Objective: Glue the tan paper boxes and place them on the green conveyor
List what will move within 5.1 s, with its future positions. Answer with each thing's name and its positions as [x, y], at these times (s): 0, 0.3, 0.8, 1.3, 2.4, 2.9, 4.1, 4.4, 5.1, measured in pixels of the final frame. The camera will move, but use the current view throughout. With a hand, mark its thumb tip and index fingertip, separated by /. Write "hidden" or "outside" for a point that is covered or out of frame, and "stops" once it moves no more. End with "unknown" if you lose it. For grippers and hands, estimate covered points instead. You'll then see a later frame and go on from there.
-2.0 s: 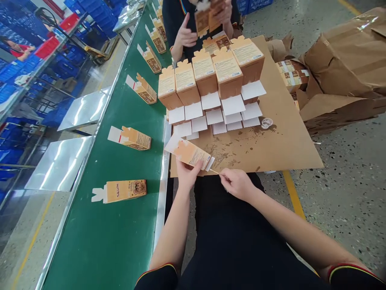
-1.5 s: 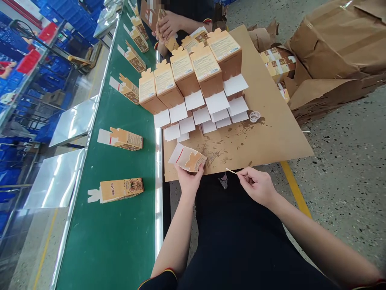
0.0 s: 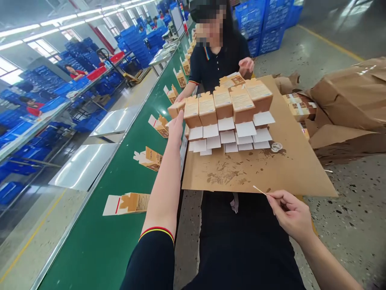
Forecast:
thin glue swab: [261, 192] [279, 181] [281, 149] [224, 179] [236, 191] [246, 188] [269, 182] [274, 181] [290, 177]
tan paper box: [192, 113] [192, 132] [191, 166] [199, 166] [207, 170] [135, 200] [139, 172] stops
tan paper box: hidden hidden [185, 120] [185, 120] [185, 120] [185, 120] [186, 120] [186, 120] [160, 119]
right hand: [266, 195]/[265, 200] [284, 183]/[283, 189] [283, 149]/[287, 153] [228, 184]/[227, 189] [243, 196]/[242, 202] [252, 191]/[251, 199] [277, 187]/[272, 192] [281, 186]/[277, 191] [296, 180]/[293, 185]

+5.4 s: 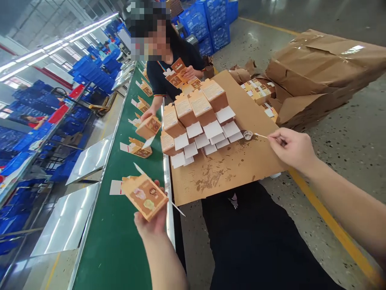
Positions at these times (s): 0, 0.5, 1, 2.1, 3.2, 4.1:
thin glue swab: [262, 136] [252, 133] [221, 186] [240, 196] [261, 162] [214, 183]
tan paper box: [145, 196] [184, 183] [189, 179] hidden [136, 148] [136, 148]
tan paper box: hidden [156, 140] [156, 140] [156, 140] [140, 146] [183, 179]
left hand: [138, 206]/[146, 182] [188, 188]/[180, 176] [196, 181]/[187, 174] unknown
right hand: [266, 137]/[269, 143] [257, 136]/[258, 138] [224, 190]/[226, 197] [246, 198]/[247, 206] [265, 164]/[267, 169] [218, 185]/[222, 190]

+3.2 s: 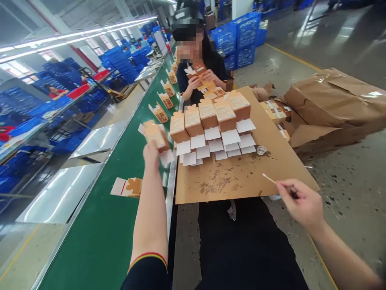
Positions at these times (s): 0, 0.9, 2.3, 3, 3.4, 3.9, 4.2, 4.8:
thin glue swab: [270, 179] [216, 190] [260, 188] [277, 159] [265, 150] [220, 192] [217, 198] [235, 201]
tan paper box: [157, 138] [191, 177] [167, 130] stops
tan paper box: hidden hidden [170, 138] [147, 143] [185, 181] [194, 176] [196, 177] [202, 184]
left hand: [149, 140]/[153, 143] [198, 182]/[185, 176] [131, 205]/[110, 211] [147, 148]/[145, 147] [193, 188]/[183, 176] [204, 185]/[192, 177] [206, 185]/[192, 178] [214, 193]/[196, 183]
right hand: [274, 181]/[275, 188] [220, 193]/[222, 199] [266, 190]/[265, 197] [280, 163]/[283, 169] [264, 148]/[271, 154] [227, 196]/[228, 203] [222, 201]/[224, 210] [239, 204]/[240, 211]

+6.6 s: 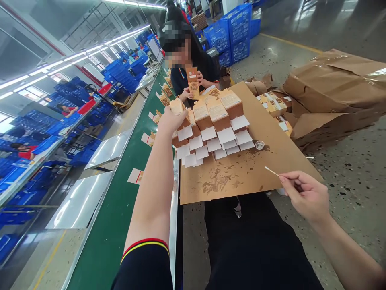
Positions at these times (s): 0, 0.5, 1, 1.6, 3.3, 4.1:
thin glue swab: [273, 172] [267, 147] [267, 144] [227, 183] [263, 181] [273, 148]
tan paper box: [179, 112] [174, 189] [191, 190] [192, 182] [142, 202] [142, 202]
tan paper box: hidden hidden [174, 118] [174, 118] [174, 118] [130, 148]
left hand: [185, 110]/[171, 106] [183, 203]/[169, 184] [189, 194]/[186, 191] [199, 180]/[190, 175] [123, 209]/[92, 220] [134, 163]/[131, 142]
right hand: [276, 176]/[278, 181] [273, 150]/[274, 153] [271, 146]/[273, 150] [231, 186]/[233, 191] [267, 182]/[269, 190] [279, 153]/[280, 156]

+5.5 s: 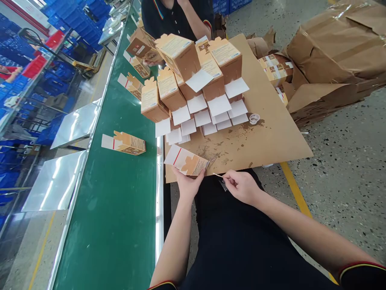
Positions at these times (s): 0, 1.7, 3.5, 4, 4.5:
thin glue swab: [219, 176] [251, 149] [224, 179] [224, 177] [240, 166]
tan paper box: [188, 162] [126, 129] stops
tan paper box: [154, 101] [149, 104] hidden [154, 171] [131, 125]
left hand: [204, 169]/[183, 162] [147, 104]/[147, 111] unknown
right hand: [225, 179]/[226, 185] [257, 150]/[257, 156] [231, 182]/[230, 189] [232, 179]/[231, 186] [244, 169]/[245, 174]

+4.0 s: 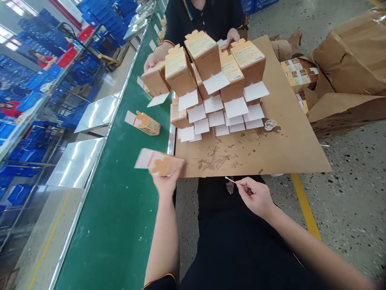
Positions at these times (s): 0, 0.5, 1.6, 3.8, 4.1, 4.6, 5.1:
thin glue swab: [231, 180] [249, 172] [275, 124] [245, 182] [244, 188] [249, 183] [238, 167]
tan paper box: [163, 164] [146, 113] stops
tan paper box: hidden [171, 101] [189, 155] hidden [131, 170] stops
tan paper box: hidden hidden hidden [167, 111] [167, 111] [175, 145] [209, 149]
left hand: [174, 166]/[154, 162] [126, 179]/[102, 188] [201, 159]/[190, 147] unknown
right hand: [238, 183]/[237, 190] [253, 174]/[253, 180] [278, 126]/[280, 129] [252, 185]/[251, 188] [252, 187]/[250, 192] [257, 182]/[254, 187] [244, 168]/[239, 172]

